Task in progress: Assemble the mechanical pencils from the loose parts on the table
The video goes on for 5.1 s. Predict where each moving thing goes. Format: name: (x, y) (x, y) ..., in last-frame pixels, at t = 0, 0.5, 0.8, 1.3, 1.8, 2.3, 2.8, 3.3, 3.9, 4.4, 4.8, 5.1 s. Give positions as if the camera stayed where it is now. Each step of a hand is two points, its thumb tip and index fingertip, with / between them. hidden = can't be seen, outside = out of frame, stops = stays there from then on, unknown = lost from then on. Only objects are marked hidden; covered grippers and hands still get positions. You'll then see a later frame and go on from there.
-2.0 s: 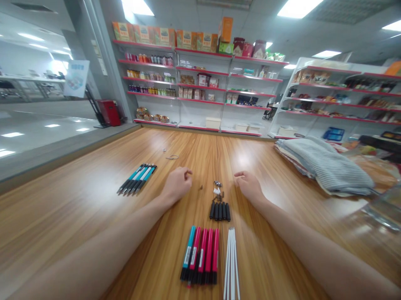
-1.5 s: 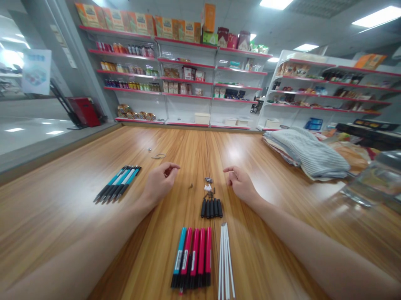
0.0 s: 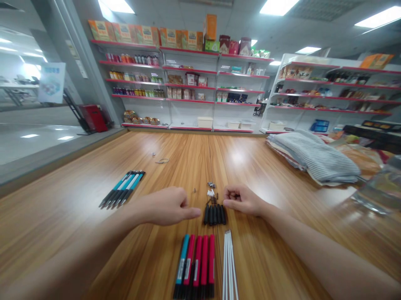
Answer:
blue pencil barrel: (182, 265) (178, 264) (170, 244) (187, 195) (186, 194) (186, 190) (188, 191) stops
left hand: (198, 212)/(175, 219) (187, 248)/(167, 252) (181, 228)/(170, 238) (191, 182)/(189, 191) (190, 181)/(194, 187) (189, 179)/(195, 187) (191, 181)/(196, 189) stops
right hand: (224, 204)/(229, 204) (224, 203)/(228, 204) (224, 194)/(228, 198) (224, 184)/(226, 190) (224, 183)/(227, 189) (220, 189)/(220, 191) (219, 190)/(219, 191) (221, 205)/(220, 202) (221, 202)/(222, 200) (223, 205)/(224, 203) (222, 202)/(223, 200) (220, 194)/(221, 195)

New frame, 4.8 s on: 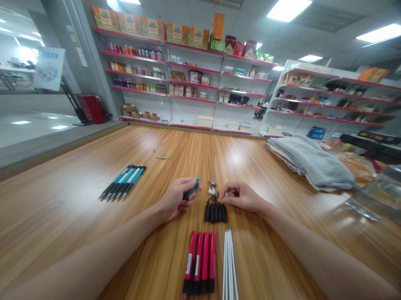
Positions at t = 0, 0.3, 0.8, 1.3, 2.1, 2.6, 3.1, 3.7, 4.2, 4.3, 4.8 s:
left hand: (197, 180)/(200, 189) (197, 180)/(200, 189) (199, 179)/(201, 189) (200, 180)/(203, 189) (194, 176)/(197, 183) (195, 179)/(199, 183) (201, 191)/(208, 189) (198, 186)/(198, 187) (204, 190)/(196, 201) (205, 190)/(196, 200) (205, 193)/(199, 201)
right hand: (223, 201)/(224, 199) (222, 193)/(222, 194) (216, 189)/(219, 191) (212, 191)/(211, 191) (210, 189)/(210, 189) (208, 189)/(209, 189) (207, 192)/(208, 191) (209, 187)/(209, 186) (208, 195)/(206, 190) (207, 195)/(206, 190) (212, 191)/(211, 187)

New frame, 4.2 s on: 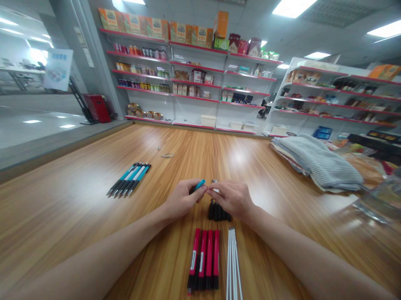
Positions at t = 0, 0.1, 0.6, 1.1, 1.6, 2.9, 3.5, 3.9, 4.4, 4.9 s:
blue pencil barrel: (197, 187) (197, 187) (201, 191) (198, 193) (197, 194) (198, 189) (196, 189) (195, 190) (198, 197) (196, 198)
thin white refill tube: (238, 262) (238, 262) (238, 262) (238, 262) (238, 262) (253, 265) (257, 240) (228, 182) (226, 178) (220, 187)
small white plastic connector: (213, 190) (212, 189) (212, 187) hidden hidden (201, 176) (196, 172) (200, 175) (207, 185) hidden
left hand: (208, 188)/(200, 199) (208, 188)/(200, 199) (209, 192)/(203, 199) (209, 192)/(206, 199) (207, 193)/(205, 201) (202, 179)/(203, 183) (197, 174)/(197, 177) (200, 176)/(202, 183) (206, 183)/(207, 195) (213, 193)/(215, 204)
right hand: (212, 193)/(210, 189) (211, 194)/(210, 188) (216, 190)/(215, 185) (216, 195)/(212, 191) (214, 195)/(213, 189) (251, 253)/(260, 245) (257, 234)/(260, 237) (233, 182)/(235, 185) (228, 180)/(229, 179) (225, 187)/(223, 187)

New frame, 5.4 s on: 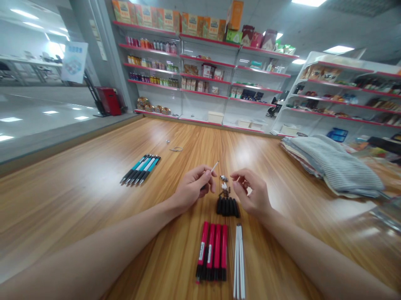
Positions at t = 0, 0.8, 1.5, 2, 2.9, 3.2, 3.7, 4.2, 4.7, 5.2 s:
thin white refill tube: (211, 171) (221, 182) (218, 176) (218, 178) (218, 179) stops
black pencil grip: (236, 208) (236, 208) (236, 208) (236, 208) (238, 209) (239, 210) (243, 210) (245, 190) (239, 181) (238, 180)
left hand: (211, 172)/(215, 178) (218, 187)/(216, 192) (214, 181)/(214, 186) (213, 182)/(214, 187) (215, 184)/(214, 190) (214, 184)/(214, 190) (215, 185)/(214, 190) (216, 186)/(214, 193) stops
right hand: (235, 185)/(232, 179) (237, 182)/(235, 180) (230, 185)/(229, 185) (229, 186)/(227, 186) (239, 208)/(247, 209) (241, 208)/(248, 210) (243, 211)/(248, 215) (244, 190)/(251, 194) (237, 185)/(237, 179) (237, 184)/(232, 180)

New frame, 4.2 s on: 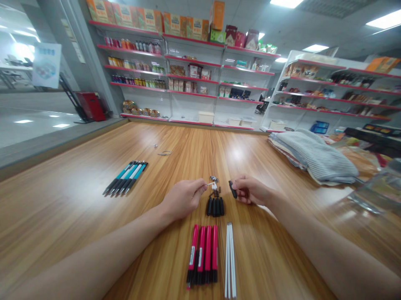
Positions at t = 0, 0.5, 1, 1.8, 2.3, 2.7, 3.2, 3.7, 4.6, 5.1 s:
black pencil grip: (233, 189) (228, 180) (227, 180) (216, 190) (214, 189) (213, 186) (211, 189) (213, 191) (211, 193) (209, 184)
left hand: (206, 188)/(204, 194) (206, 188)/(202, 195) (205, 187)/(201, 194) (209, 195)/(209, 191) (209, 192)/(209, 188) (208, 191)/(210, 187) (209, 193)/(207, 188) (210, 197)/(207, 192) (211, 197)/(209, 194) (206, 187)/(202, 191)
right hand: (233, 189)/(240, 192) (226, 185)/(226, 179) (225, 183)/(221, 179) (217, 196)/(213, 188) (219, 194)/(214, 188) (219, 191)/(216, 184) (218, 192)/(215, 189) (216, 195)/(215, 191) (218, 193)/(223, 198) (226, 181)/(219, 177)

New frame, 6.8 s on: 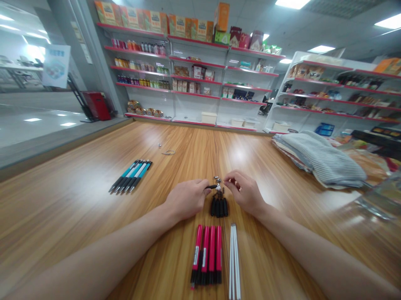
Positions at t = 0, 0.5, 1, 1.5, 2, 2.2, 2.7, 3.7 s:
blue pencil barrel: (204, 189) (205, 190) (205, 190) (205, 191) (206, 189) (206, 189) (206, 189) (197, 175)
silver cone tip: (224, 182) (222, 186) (221, 186) (221, 188) (223, 186) (223, 187) (223, 189) (220, 193)
right hand: (228, 182)/(225, 183) (226, 187)/(224, 187) (224, 190)/(221, 187) (223, 191)/(219, 188) (226, 189)/(225, 191) (226, 189)/(225, 191) (225, 190)/(225, 193) (227, 194)/(225, 197)

